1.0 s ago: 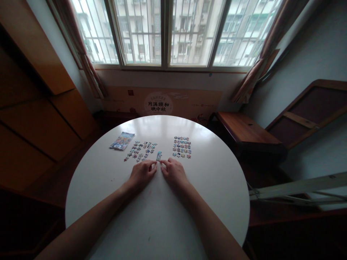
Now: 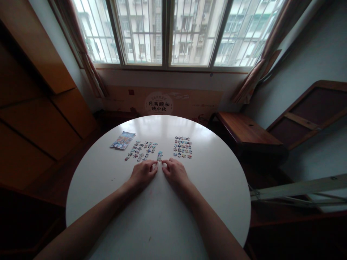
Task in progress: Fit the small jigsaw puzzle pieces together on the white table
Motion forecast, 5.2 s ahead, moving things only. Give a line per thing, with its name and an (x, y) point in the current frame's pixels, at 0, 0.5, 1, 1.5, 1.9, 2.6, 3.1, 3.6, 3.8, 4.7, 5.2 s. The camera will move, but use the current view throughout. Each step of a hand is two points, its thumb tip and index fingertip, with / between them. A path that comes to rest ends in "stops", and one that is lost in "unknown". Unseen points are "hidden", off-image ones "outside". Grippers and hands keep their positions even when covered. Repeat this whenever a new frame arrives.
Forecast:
left hand: (157, 167)/(158, 163) (157, 167)/(158, 163) (157, 167)/(158, 163) (157, 167)/(158, 163) (157, 166)/(158, 163) (157, 167)/(158, 163) (157, 166)/(158, 163) (134, 150)/(131, 152) (131, 152)/(127, 153) stops

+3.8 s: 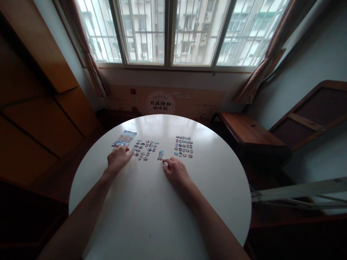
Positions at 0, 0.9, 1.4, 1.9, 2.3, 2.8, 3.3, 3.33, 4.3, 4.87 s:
small dark multicolored jigsaw piece: hidden hidden hidden hidden (130, 152) (132, 149) (157, 160) (158, 161) (163, 162) (163, 162)
left hand: (133, 151)/(128, 152) (134, 153)/(130, 154) (133, 153)/(130, 152) (133, 152)/(130, 151) (134, 152)/(130, 150) (134, 150)/(133, 147) (157, 161)/(156, 158) (158, 162)/(157, 160) (160, 168)/(162, 159) (161, 172)/(164, 162)

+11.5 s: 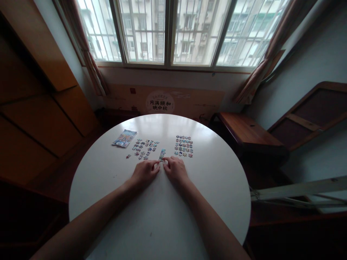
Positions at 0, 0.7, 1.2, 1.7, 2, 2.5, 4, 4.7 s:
left hand: (159, 166)/(160, 163) (159, 166)/(160, 163) (159, 166)/(161, 162) (159, 167)/(160, 162) (159, 167)/(160, 162) (159, 167)/(161, 162) (130, 156)/(129, 157) (133, 158)/(129, 158)

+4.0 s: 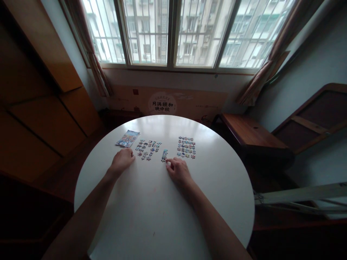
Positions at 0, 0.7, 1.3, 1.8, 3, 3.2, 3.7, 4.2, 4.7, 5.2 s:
small reddish jigsaw piece: hidden hidden (159, 163) (162, 164) (163, 163) (169, 162) (168, 163) (165, 164) stops
left hand: (133, 156)/(132, 158) (137, 158)/(132, 158) (159, 162)/(159, 162) (162, 163)/(160, 165) (161, 161)/(161, 162) (160, 161)/(162, 158) (163, 167)/(165, 162) (162, 166)/(164, 163) stops

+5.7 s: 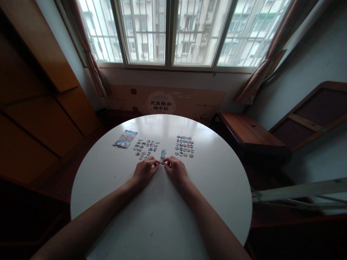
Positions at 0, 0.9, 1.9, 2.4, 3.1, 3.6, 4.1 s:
left hand: (159, 165)/(162, 164) (159, 167)/(155, 172) (159, 167)/(154, 172) (159, 166)/(157, 169) (159, 166)/(161, 163) (159, 167)/(161, 167) (158, 166)/(160, 164)

